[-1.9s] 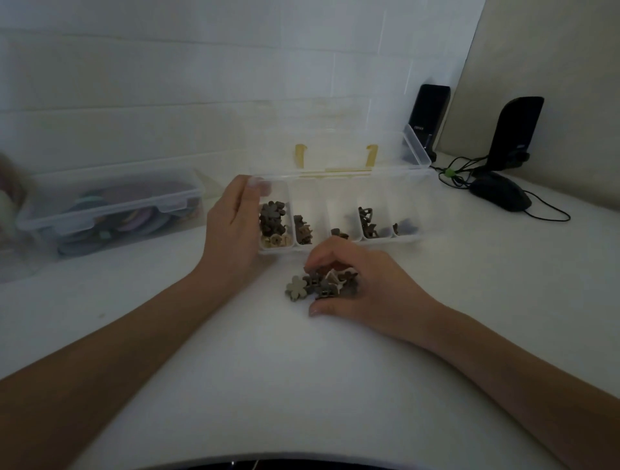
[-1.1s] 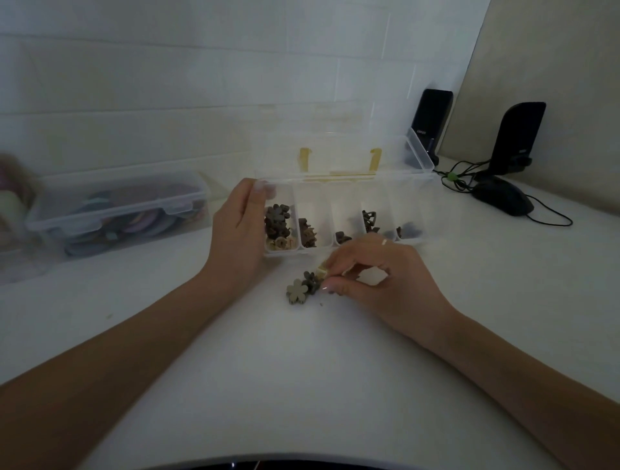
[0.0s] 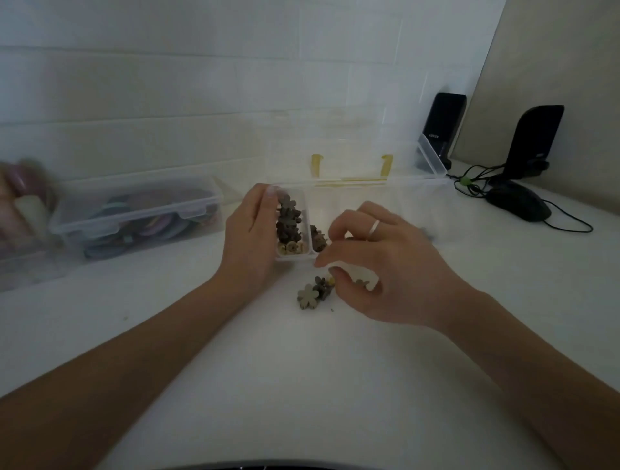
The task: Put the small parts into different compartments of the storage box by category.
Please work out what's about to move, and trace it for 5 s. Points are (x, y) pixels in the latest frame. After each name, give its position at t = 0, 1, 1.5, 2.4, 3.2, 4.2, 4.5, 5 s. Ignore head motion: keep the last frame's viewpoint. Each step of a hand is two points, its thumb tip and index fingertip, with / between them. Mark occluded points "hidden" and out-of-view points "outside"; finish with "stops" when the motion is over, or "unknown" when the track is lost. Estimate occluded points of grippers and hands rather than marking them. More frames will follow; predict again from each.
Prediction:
beige flower-shaped hair clip: (308, 297) (308, 297) (308, 297) (305, 287) (288, 205) (294, 203) stops
dark brown flower-shaped hair clip: (323, 287) (313, 246) (289, 218) (294, 217) hidden hidden hidden hidden
cream rectangular hair clip: (331, 281) (331, 281) (331, 281) (331, 281) (331, 281) (331, 281) (338, 282) (337, 250)
right hand: (334, 264)/(319, 260) (317, 255)/(305, 229) (320, 225)/(296, 208) (295, 289)/(303, 282) (286, 186)/(288, 188) (352, 282)/(323, 271) (344, 288)/(332, 271) (338, 261)/(338, 241)

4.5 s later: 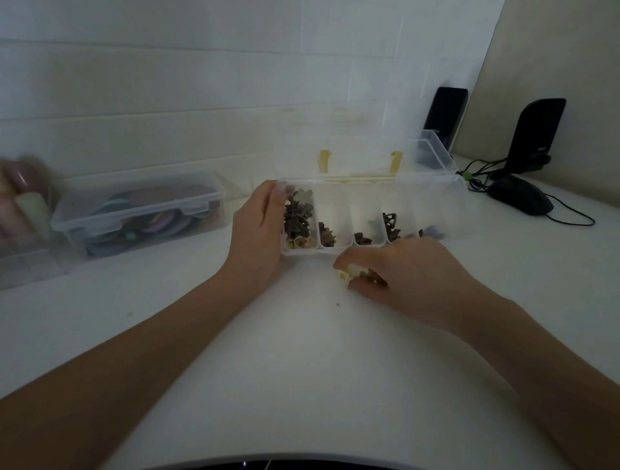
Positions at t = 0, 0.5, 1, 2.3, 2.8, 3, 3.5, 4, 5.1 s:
clear compartment storage box with hinged lid and yellow handle: (366, 216) (367, 216) (359, 214) (359, 216) (360, 216) (360, 216) (360, 215) (362, 219) (361, 231)
cream rectangular hair clip: (344, 276) (343, 244) (400, 205) (388, 210) (388, 210) (388, 210) hidden hidden hidden
olive-grey flower-shaped hair clip: (374, 279) (374, 279) (374, 279) (374, 279) (368, 282) (367, 281) (361, 247) (283, 201) hidden
left hand: (278, 185)/(296, 192) (280, 185)/(296, 194) (273, 181)/(290, 188) (272, 181)/(290, 188) (270, 181)/(290, 188) (272, 182)/(290, 188) (270, 182)/(291, 187) (268, 181)/(293, 190) (294, 201)/(299, 206)
right hand: (349, 283)/(337, 266) (344, 256)/(344, 235) (401, 210)/(399, 197) (400, 216)/(377, 201) (361, 275)/(360, 272) (362, 278)/(356, 275) (363, 241)/(363, 242) (292, 201)/(295, 202) (327, 188)/(314, 176)

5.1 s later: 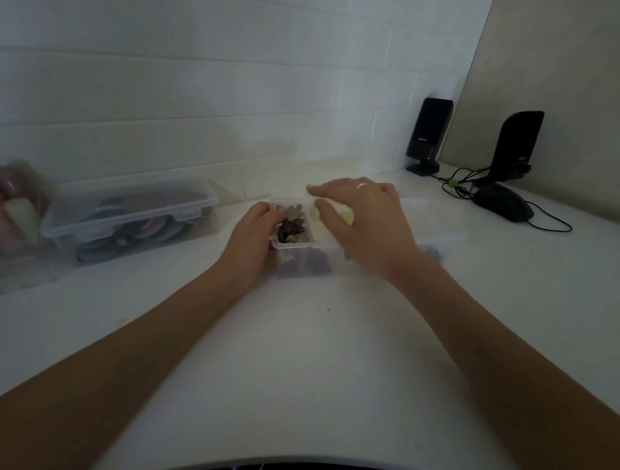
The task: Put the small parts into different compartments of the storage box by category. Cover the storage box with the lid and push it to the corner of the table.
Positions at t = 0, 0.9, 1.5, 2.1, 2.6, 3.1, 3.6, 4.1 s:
clear compartment storage box with hinged lid and yellow handle: (351, 237) (358, 236) (358, 235) (358, 235) (355, 231) (354, 226) (341, 217) (301, 195)
left hand: (285, 208)/(290, 213) (273, 203)/(279, 185) (290, 210)/(286, 187) (292, 208)/(309, 205) (322, 245)/(309, 211) (317, 229)/(307, 206) (311, 241)/(295, 204) (268, 234)/(270, 188)
right hand: (318, 196)/(306, 184) (458, 164)/(434, 177) (424, 196)/(414, 204) (431, 191)/(412, 190) (415, 199)/(407, 194) (400, 223)/(409, 200) (383, 216)/(383, 190) (321, 199)/(337, 187)

